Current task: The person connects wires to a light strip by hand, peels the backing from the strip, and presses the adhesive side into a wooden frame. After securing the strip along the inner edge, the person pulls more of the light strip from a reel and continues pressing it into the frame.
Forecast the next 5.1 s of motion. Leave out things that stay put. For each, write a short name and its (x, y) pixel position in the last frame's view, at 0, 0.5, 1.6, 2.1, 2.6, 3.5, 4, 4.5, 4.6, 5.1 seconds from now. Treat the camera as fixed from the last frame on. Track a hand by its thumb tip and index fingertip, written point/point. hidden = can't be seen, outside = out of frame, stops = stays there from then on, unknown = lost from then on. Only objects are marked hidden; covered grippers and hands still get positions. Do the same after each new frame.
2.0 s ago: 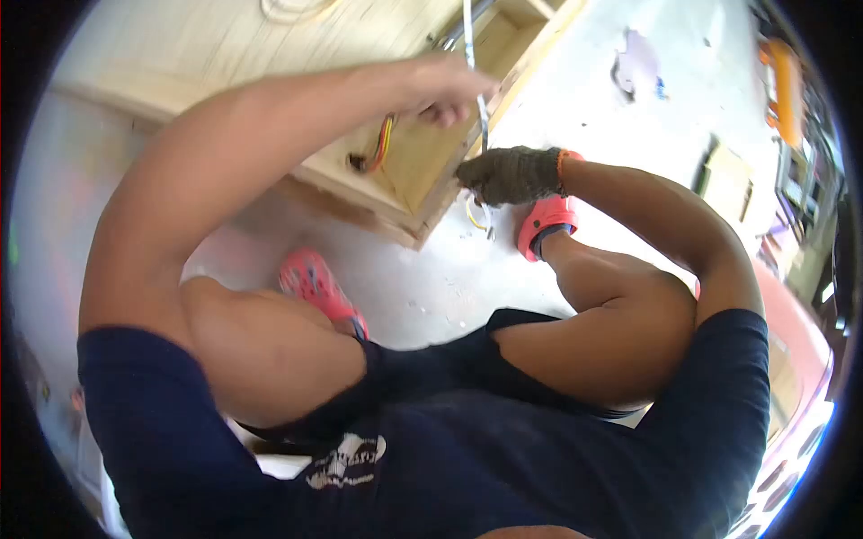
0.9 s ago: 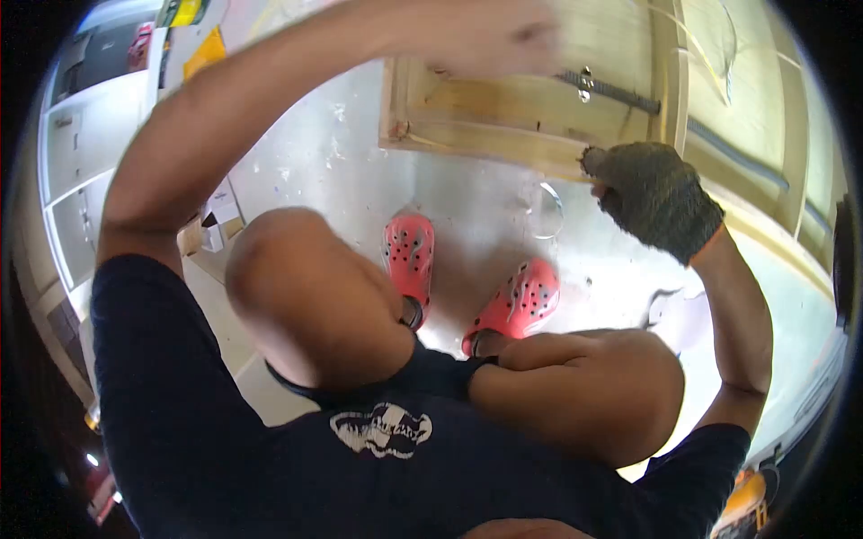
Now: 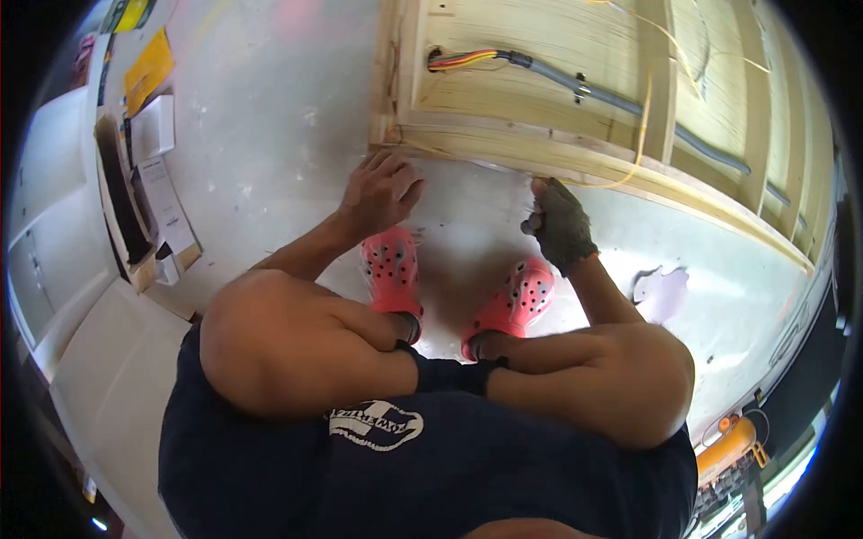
yellow LED light strip: (593, 186) (509, 163) (436, 149) (424, 148) (422, 151) (428, 152) (433, 149) (425, 142) stops
left hand: (419, 185)/(417, 179) (395, 159)/(394, 136) (383, 155)/(389, 139) (386, 145)/(391, 135) (399, 138)/(402, 125) (404, 137)/(395, 130) (389, 138)/(400, 131) (404, 146)/(395, 120) (403, 149)/(393, 120) (394, 125)/(388, 103)
right hand: (535, 182)/(529, 189) (517, 199)/(525, 175) (452, 174)/(435, 148) (448, 172)/(432, 151) (439, 171)/(430, 156) (441, 184)/(437, 173) (453, 177)/(447, 164) (440, 169)/(439, 158) stops

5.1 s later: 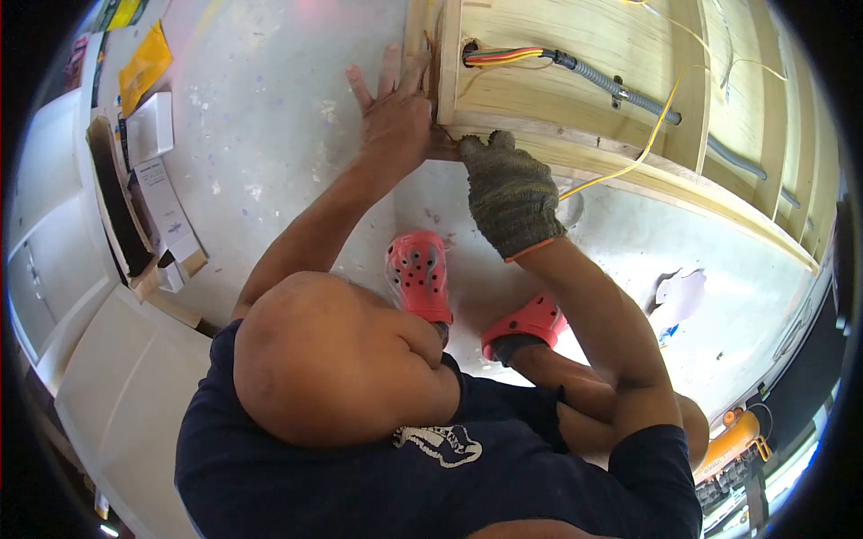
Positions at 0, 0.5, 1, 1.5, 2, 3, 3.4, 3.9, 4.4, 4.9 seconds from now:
left hand: (428, 123)/(421, 99) (420, 126)/(407, 118) (416, 112)/(418, 109) (416, 130)/(421, 117) (417, 107)/(428, 88) (418, 153)/(409, 138) (442, 175)/(423, 146) (433, 178)/(420, 157) (433, 178)/(421, 140) (432, 176)/(412, 131)
right hand: (481, 176)/(478, 160) (486, 177)/(483, 160) (482, 167)/(478, 155) (483, 170)/(480, 154) (478, 170)/(476, 161) (473, 163)/(469, 147) stops

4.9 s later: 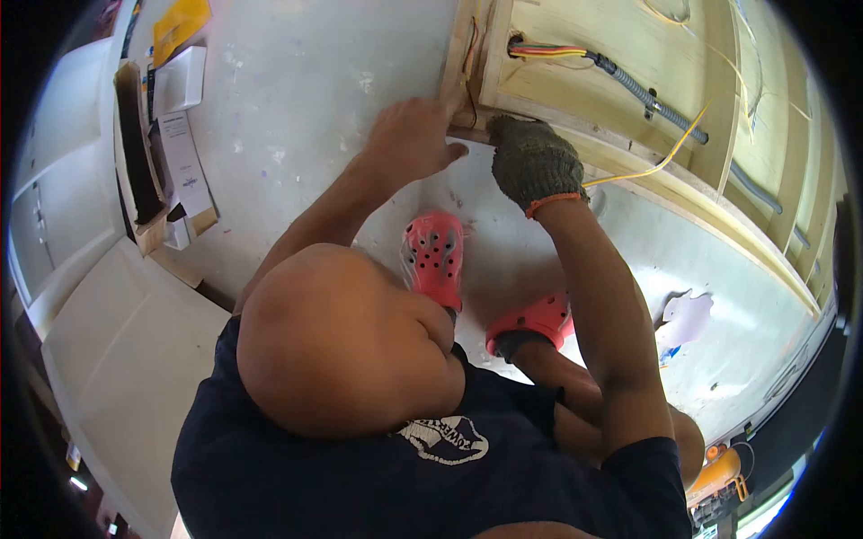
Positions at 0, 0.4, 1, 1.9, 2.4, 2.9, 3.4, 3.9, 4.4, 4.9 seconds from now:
yellow LED light strip: (491, 128) (492, 121) (498, 126) (552, 146) (587, 162) (609, 169) (607, 167) (605, 162) (604, 164) (619, 166)
left hand: (465, 155)/(449, 110) (475, 132)/(478, 58) (481, 173)/(485, 133) (479, 153)/(492, 136) (491, 161)/(501, 140) (532, 173)/(539, 150) (539, 182)/(544, 143) (540, 184)/(546, 144) (558, 195)/(561, 154) (592, 194)/(600, 169)
right hand: (505, 146)/(502, 138) (508, 147)/(503, 138) (503, 153)/(502, 137) (575, 173)/(563, 140) (632, 202)/(616, 174) (638, 200)/(628, 173) (639, 210)/(627, 190) (632, 200)/(623, 175) (625, 191)/(620, 165) (632, 194)/(625, 165)

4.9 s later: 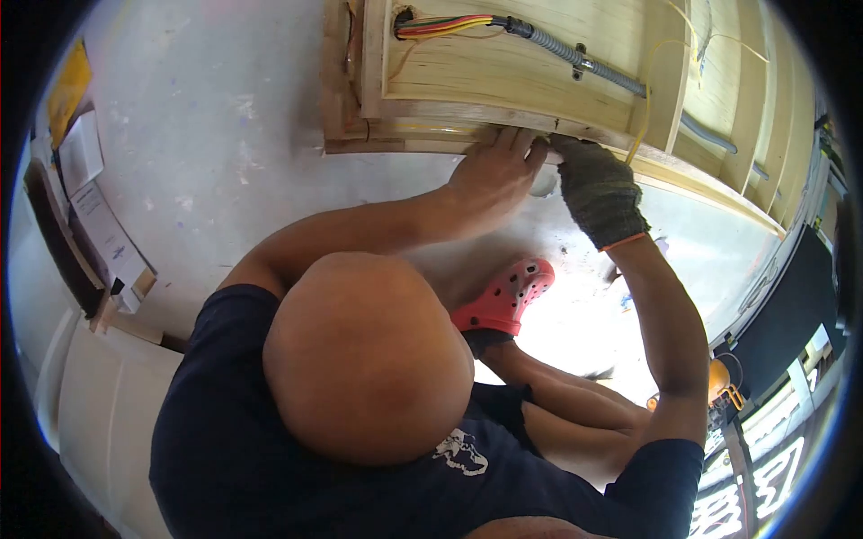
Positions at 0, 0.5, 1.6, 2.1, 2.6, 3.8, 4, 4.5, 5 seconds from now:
yellow LED light strip: (547, 140) (546, 144) (547, 144) (550, 145) (571, 149) (581, 152) (628, 171) (696, 201) (743, 214)
left hand: (519, 177)/(525, 147) (443, 176)/(447, 133) (443, 177)/(436, 126) (482, 184)/(473, 143) (513, 186)/(514, 147) (442, 176)/(446, 138) (417, 179)/(417, 131) (572, 239)/(577, 192) (626, 179)/(614, 169)
right hand: (566, 169)/(555, 137) (591, 166)/(587, 150) (593, 177)/(582, 156) (584, 174)/(576, 154) (600, 169)/(589, 152) (625, 195)/(618, 154) (651, 204)/(655, 172) (716, 220)/(715, 198) (760, 229)/(766, 216)

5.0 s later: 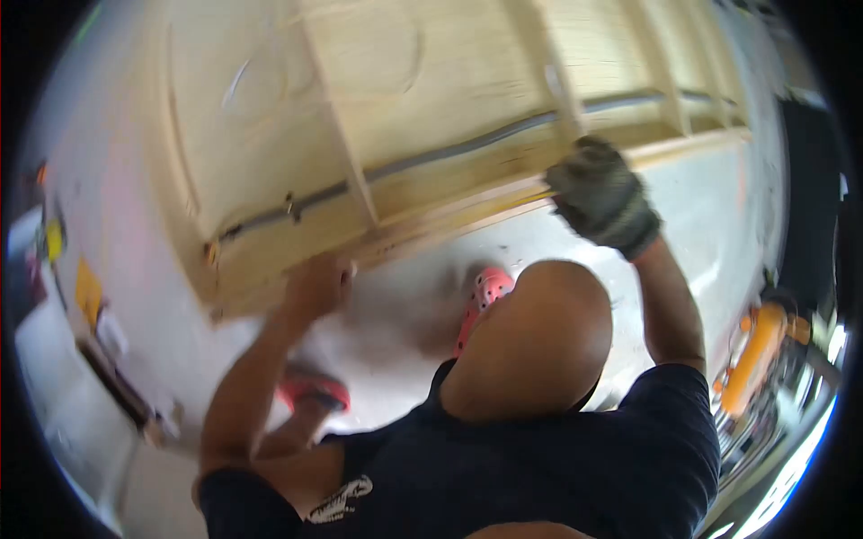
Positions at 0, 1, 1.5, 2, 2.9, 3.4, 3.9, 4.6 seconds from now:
yellow LED light strip: (526, 199) (481, 174) (553, 151) (449, 186) (429, 231) (453, 229) (443, 224) (450, 217)
left hand: (349, 272)/(346, 267) (673, 16)/(666, 28) (555, 27)/(538, 43) (346, 204)/(321, 217) (350, 276)/(333, 264) (350, 280)/(334, 265) (338, 289)/(325, 267) (346, 284)/(328, 267)
right hand: (559, 199)/(547, 178) (610, 77)/(611, 64) unknown

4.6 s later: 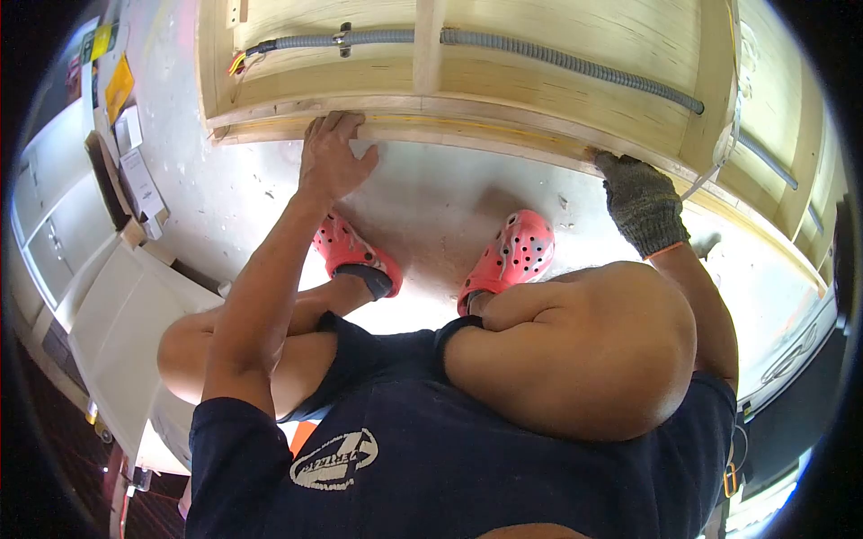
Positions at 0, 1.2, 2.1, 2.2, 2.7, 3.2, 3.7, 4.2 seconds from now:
yellow LED light strip: (526, 136) (537, 140) (560, 145) (579, 151) (591, 159) (633, 172) (633, 172) (579, 153)
left hand: (370, 150)/(360, 122) (446, 152)/(431, 120) (545, 178)/(536, 138) (572, 192)/(568, 153) (550, 172)/(559, 147) (555, 179)/(560, 145) (586, 177)/(592, 161) (401, 153)/(406, 121)
right hand: (612, 180)/(598, 156) (612, 177)/(597, 156) (611, 179)/(596, 152) (611, 180)/(595, 150) (637, 193)/(628, 167) (663, 203)/(663, 184) (668, 203)/(657, 181) (672, 207)/(658, 185)

